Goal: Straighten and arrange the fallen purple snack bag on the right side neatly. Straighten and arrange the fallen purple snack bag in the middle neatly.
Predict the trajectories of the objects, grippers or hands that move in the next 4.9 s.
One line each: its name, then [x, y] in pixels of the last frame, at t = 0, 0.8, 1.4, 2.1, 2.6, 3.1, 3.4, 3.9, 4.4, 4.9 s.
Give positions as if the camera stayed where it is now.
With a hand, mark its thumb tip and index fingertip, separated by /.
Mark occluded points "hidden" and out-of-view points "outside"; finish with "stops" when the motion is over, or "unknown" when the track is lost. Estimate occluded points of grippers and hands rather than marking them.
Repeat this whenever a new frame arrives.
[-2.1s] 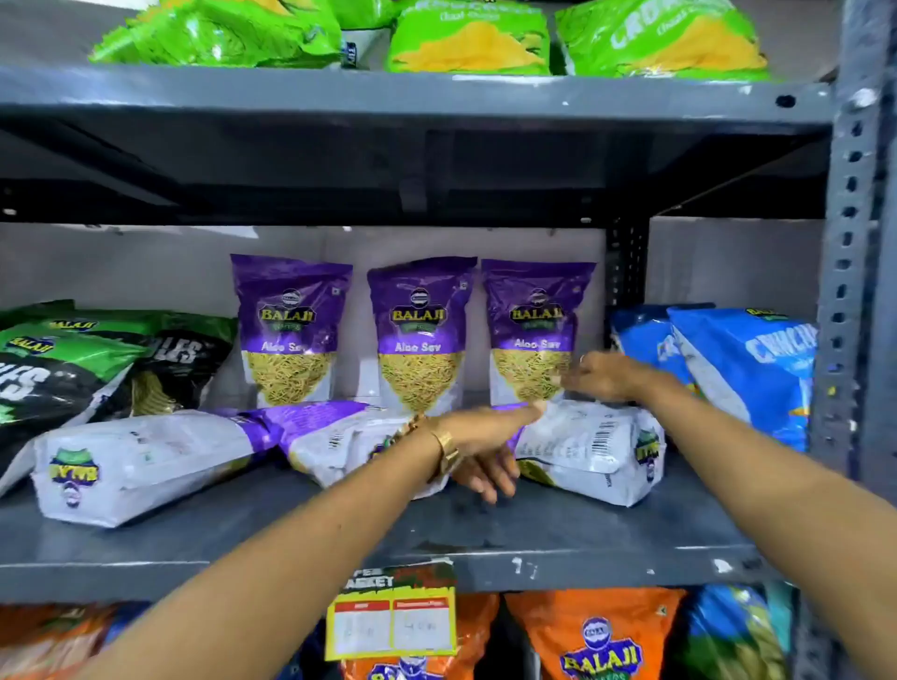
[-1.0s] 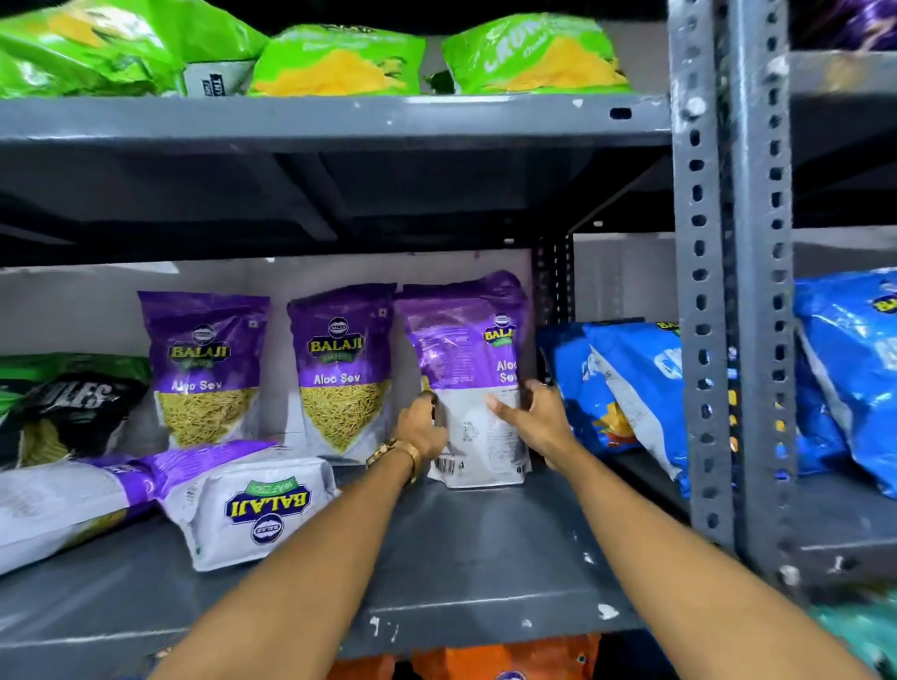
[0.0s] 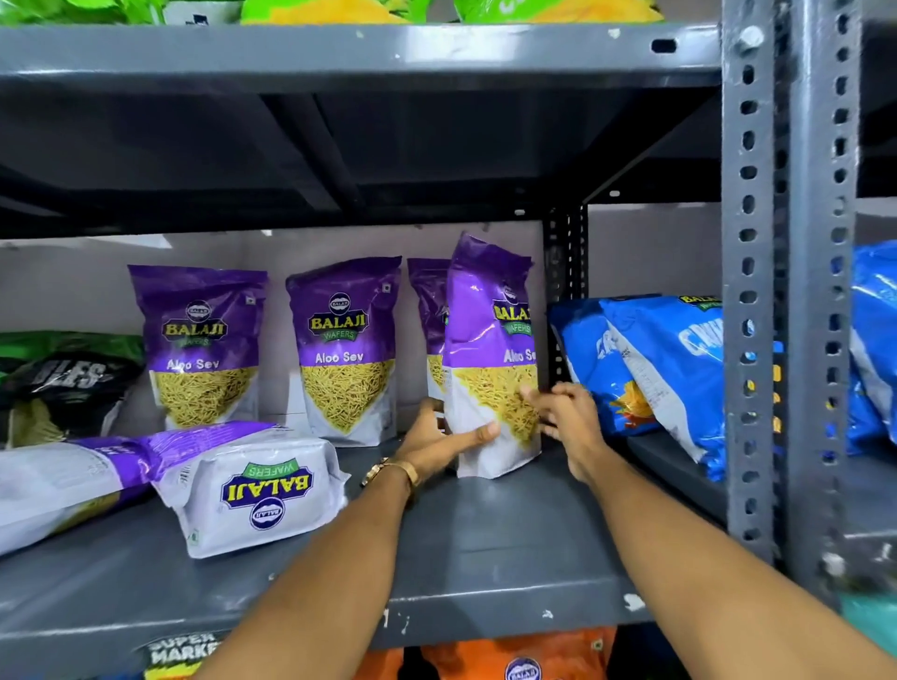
purple Balaji Aloo Sev bag: [491, 359] [487, 356] [526, 358] [554, 364] stops
purple Balaji Aloo Sev bag: [245, 482] [245, 482] [245, 482] [245, 482] [230, 484] [268, 379] [320, 364] stops
left hand: [496, 427]/[458, 412] [464, 422]/[442, 428] [494, 470]/[453, 470] [315, 394]/[308, 392] [197, 445]/[183, 515] [249, 463]/[249, 447] [300, 440]/[290, 419] [257, 388]/[268, 434] [291, 417]/[305, 413] [289, 416]/[265, 427]
right hand: [523, 387]/[536, 389] [530, 399]/[526, 418] [590, 440]/[567, 454] [438, 387]/[444, 373] [275, 431]/[283, 459] [321, 420]/[340, 396] [345, 408]/[370, 395] [370, 390]/[359, 412] [301, 431]/[346, 410] [314, 427]/[364, 418]

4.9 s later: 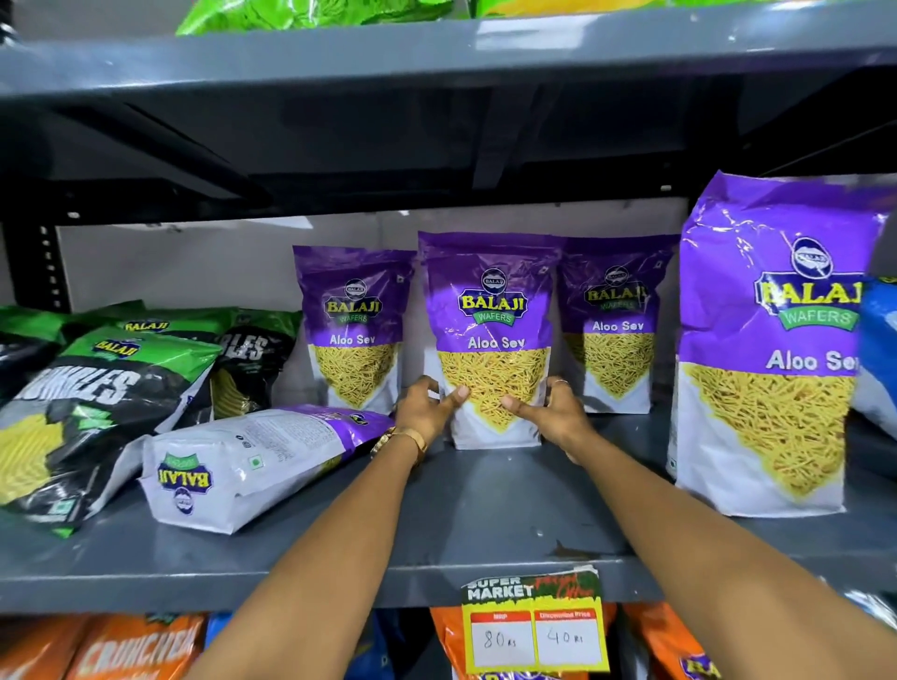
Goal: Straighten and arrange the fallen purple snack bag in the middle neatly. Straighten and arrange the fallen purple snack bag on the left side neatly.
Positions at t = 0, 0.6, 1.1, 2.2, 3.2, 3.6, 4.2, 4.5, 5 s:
purple Balaji Aloo Sev bag: [491, 341] [517, 352] [521, 348] [514, 355] stops
purple Balaji Aloo Sev bag: [252, 460] [252, 460] [252, 460] [267, 459] [333, 348] [342, 350] [339, 343] [337, 343] [299, 354]
left hand: [468, 390]/[445, 399] [482, 428]/[445, 442] [476, 452]/[454, 460] [259, 409]/[256, 441] [326, 405]/[288, 367] [300, 377]/[303, 404] [292, 370]/[297, 393] [306, 390]/[298, 418] [258, 433]/[249, 452]
right hand: [498, 400]/[530, 393] [531, 446]/[559, 424] [551, 461]/[563, 438] [247, 430]/[282, 455] [357, 364]/[342, 380] [371, 404]/[372, 384] [317, 395]/[369, 379] [325, 408]/[360, 384] [271, 442]/[324, 405]

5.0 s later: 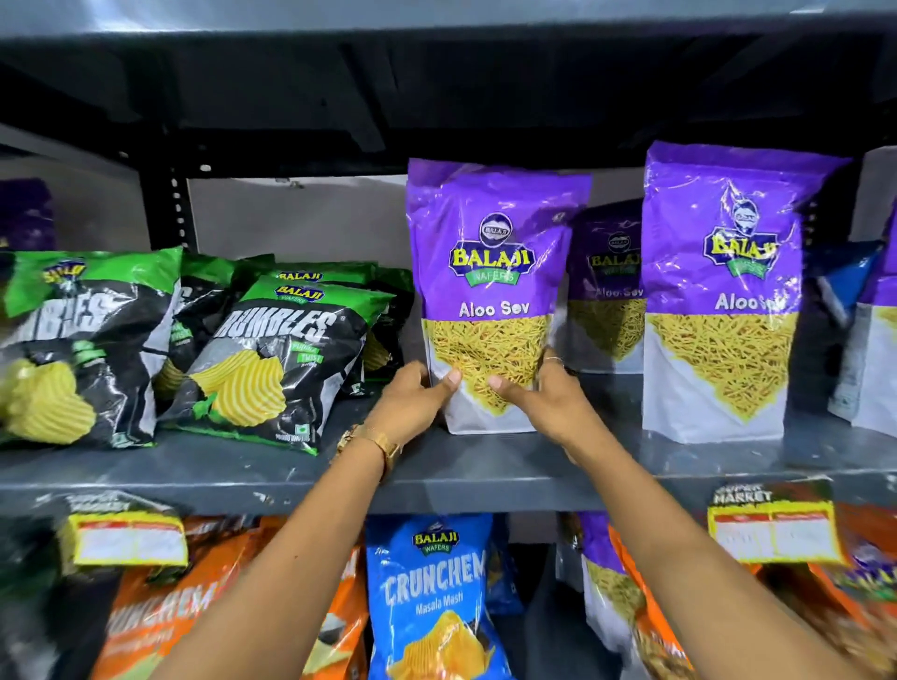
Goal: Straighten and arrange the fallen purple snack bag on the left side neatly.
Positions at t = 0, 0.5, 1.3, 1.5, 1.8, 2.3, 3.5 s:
purple Balaji Aloo Sev bag: [873, 329] [873, 329] [873, 329] [873, 329] [873, 329] [873, 329] [860, 287]
purple Balaji Aloo Sev bag: [723, 294] [723, 294] [723, 294] [723, 294] [710, 292] [718, 294] [759, 294]
purple Balaji Aloo Sev bag: [491, 299] [472, 300] stops
left hand: [458, 371]/[447, 389] [437, 386]/[414, 386] [553, 392]/[538, 335] [686, 367]/[629, 333] [715, 378]/[640, 350] [705, 386]/[639, 354] outside/[868, 330]
right hand: [484, 377]/[510, 348] [489, 403]/[504, 395] [656, 387]/[661, 362] [770, 353]/[828, 323] [724, 389]/[743, 356] [741, 399]/[771, 360] outside

